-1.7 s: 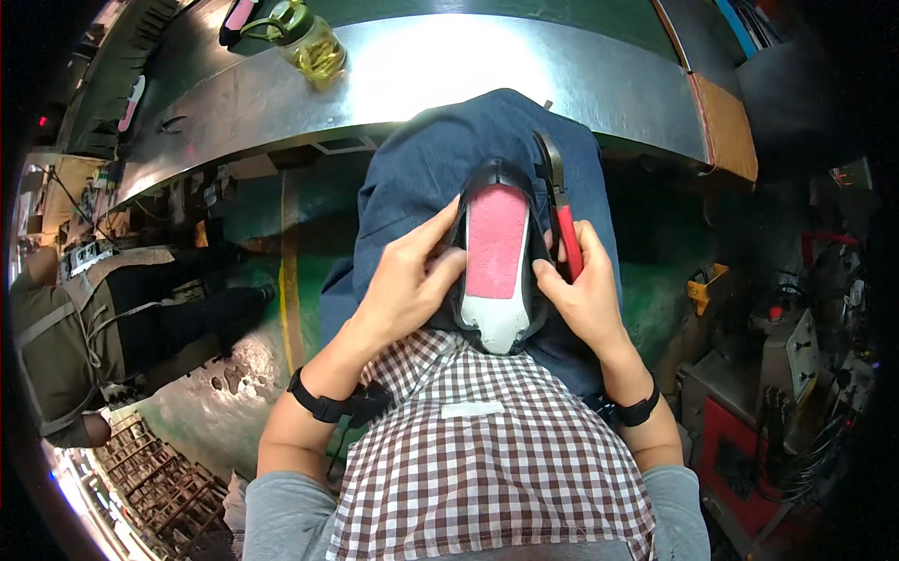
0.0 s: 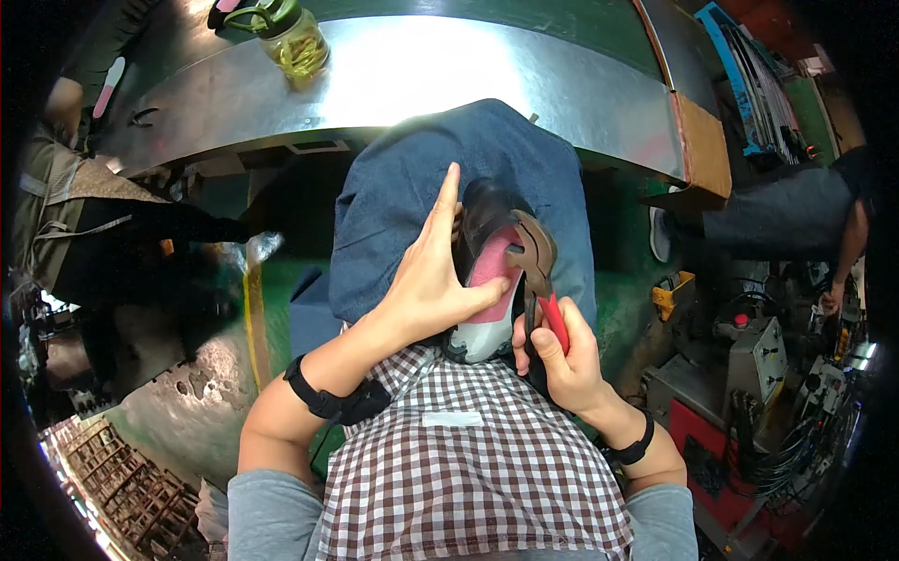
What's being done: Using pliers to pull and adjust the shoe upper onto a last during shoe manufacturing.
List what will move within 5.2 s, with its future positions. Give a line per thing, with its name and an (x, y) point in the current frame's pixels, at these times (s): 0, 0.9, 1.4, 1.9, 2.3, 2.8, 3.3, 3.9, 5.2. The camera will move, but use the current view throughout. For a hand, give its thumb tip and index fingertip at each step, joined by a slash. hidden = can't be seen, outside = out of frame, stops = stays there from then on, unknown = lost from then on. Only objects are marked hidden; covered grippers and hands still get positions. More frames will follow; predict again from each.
red-handled lasting pliers: (544, 292) (564, 331) (566, 301) (562, 309) (561, 390) (564, 387) (538, 279) (582, 362) (615, 306)
black shoe on last with pink insole: (489, 273) (496, 277) (499, 269) (503, 263) (487, 389) (458, 362) (420, 295) (459, 303) (573, 294)
left hand: (493, 278)/(446, 168) (503, 321)/(443, 194) (504, 298)/(445, 179) (507, 301)/(452, 184) (480, 402)/(467, 341) (462, 395)/(432, 318) (429, 339)/(383, 247) (430, 316)/(443, 275) (506, 318)/(541, 254)
right hand: (536, 327)/(528, 331) (560, 367)/(537, 348) (549, 337)/(553, 322) (536, 336)/(548, 306) (549, 384)/(577, 372) (559, 372)/(577, 368) (500, 346)/(529, 309) (517, 405)/(556, 345) (555, 351)/(590, 301)

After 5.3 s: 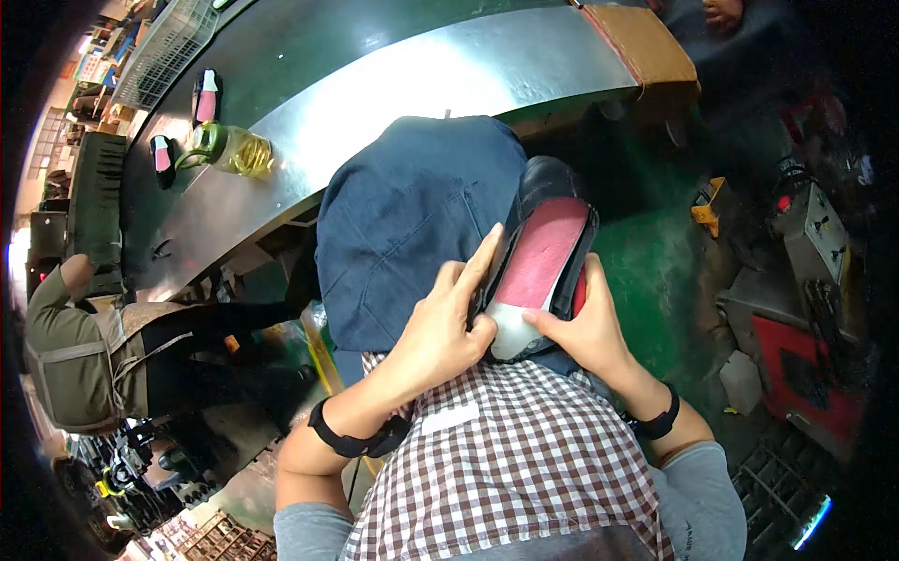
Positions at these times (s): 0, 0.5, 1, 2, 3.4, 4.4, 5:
red-handled lasting pliers: (580, 288) (581, 290) (595, 273) (679, 39) (526, 101) (514, 145) (509, 171)
black shoe on last with pink insole: (539, 262) (523, 262) (537, 249) (633, 22) hidden hidden hidden
black shoe on last with pink insole: (207, 98) (207, 98) (207, 98) (207, 98) (215, 97) (440, 279) (446, 275)
left hand: (472, 315)/(483, 232) (467, 327)/(454, 279) (469, 321)/(473, 269) (355, 158)/(331, 127) (220, 96)/(213, 112) (432, 235)/(422, 177) (446, 192)/(427, 155)
right hand: (530, 312)/(562, 255) (543, 313)/(554, 269) (565, 288)/(568, 245) (648, 41)/(654, 43) (541, 119)/(505, 131) (507, 179)/(494, 166) (478, 204)/(478, 157)

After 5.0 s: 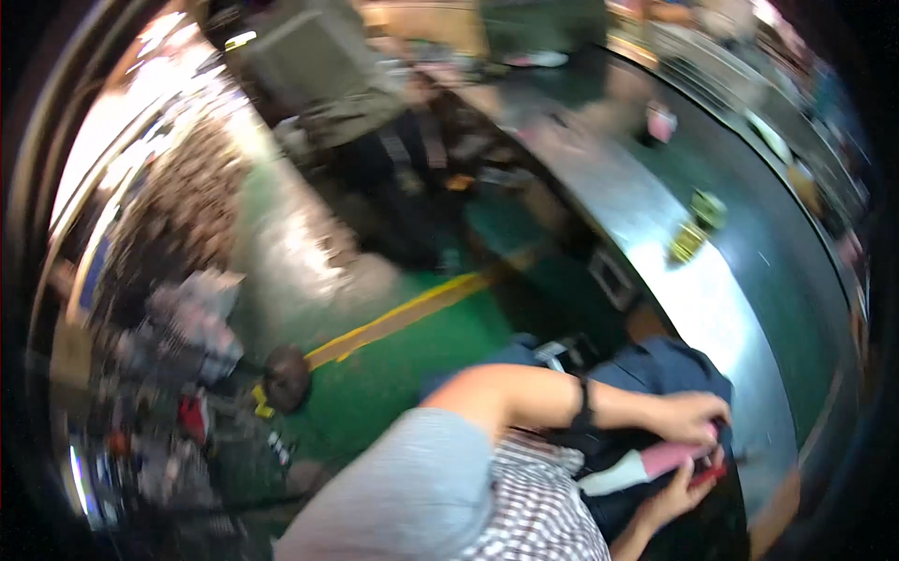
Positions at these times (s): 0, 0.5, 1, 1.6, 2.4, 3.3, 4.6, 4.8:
red-handled lasting pliers: (711, 473) (718, 447) (722, 430) (689, 473) (697, 469) (683, 486) (657, 494) (649, 502)
black shoe on last with pink insole: (657, 461) (705, 450) (706, 443) (704, 437) (698, 436) (702, 433) (719, 418) (719, 420)
left hand: (708, 445)/(724, 422) (698, 418)/(711, 412) (697, 405)/(704, 403) (700, 412)/(707, 407) (700, 428)/(707, 418) (663, 464)/(699, 401) (660, 460)/(696, 386) (650, 469)/(692, 387)
right hand: (689, 459)/(716, 449) (684, 451)/(711, 436) (691, 444)/(710, 428) (675, 506)/(656, 498) (695, 491)/(675, 491) (665, 499)/(657, 507) (640, 487)/(649, 490) (627, 498)/(645, 498)

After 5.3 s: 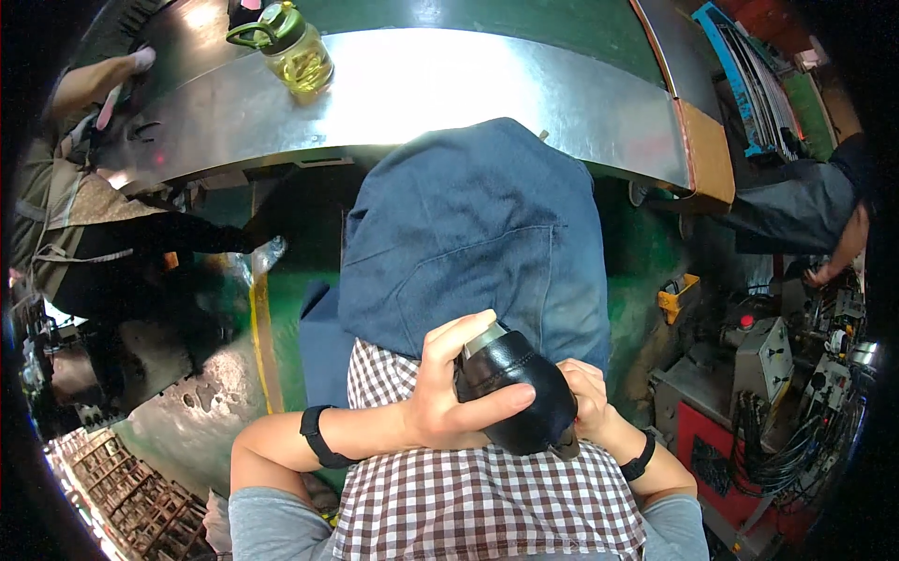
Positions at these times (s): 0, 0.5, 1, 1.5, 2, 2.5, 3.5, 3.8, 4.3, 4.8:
red-handled lasting pliers: (567, 443) (552, 325) (546, 312) (545, 312) (554, 319) (586, 321) (526, 301) (524, 300) (518, 301) (540, 276)
black shoe on last with pink insole: (513, 390) (488, 304) (489, 310) (488, 296) (483, 293) (482, 411) (462, 307) (463, 307) (474, 301) (501, 276)
left hand: (519, 411)/(525, 385) (488, 317)/(466, 217) (462, 333)/(453, 212) (490, 332)/(444, 218) (487, 338)/(428, 220) (454, 429)/(452, 332) (443, 364)/(445, 327) (457, 364)/(446, 338) (449, 363)/(443, 330) (470, 336)/(461, 296)
right hand: (537, 413)/(560, 398) (551, 360)/(537, 350) (544, 346)/(545, 347) (527, 342)/(549, 339) (541, 358)/(553, 345) (553, 373)/(546, 314) (514, 347)/(527, 315) (515, 342)/(528, 318) (496, 352)/(520, 305) (490, 331)/(522, 291)

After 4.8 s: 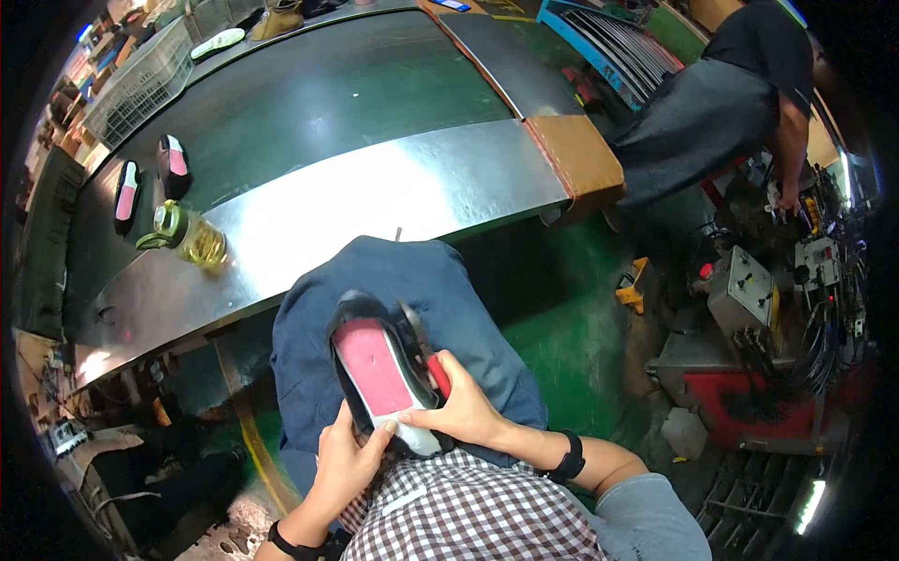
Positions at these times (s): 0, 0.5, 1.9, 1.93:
red-handled lasting pliers: (428, 356) hidden (545, 226) (533, 231)
black shoe on last with pink insole: (378, 373) (423, 313) (531, 128) (531, 128)
left hand: (386, 425)/(370, 396) (394, 382)/(376, 317) (368, 373)/(356, 328) (367, 373)/(355, 328)
right hand: (401, 416)/(421, 373) (422, 354)/(435, 300) (531, 225)/(536, 229) (517, 237)/(523, 241)

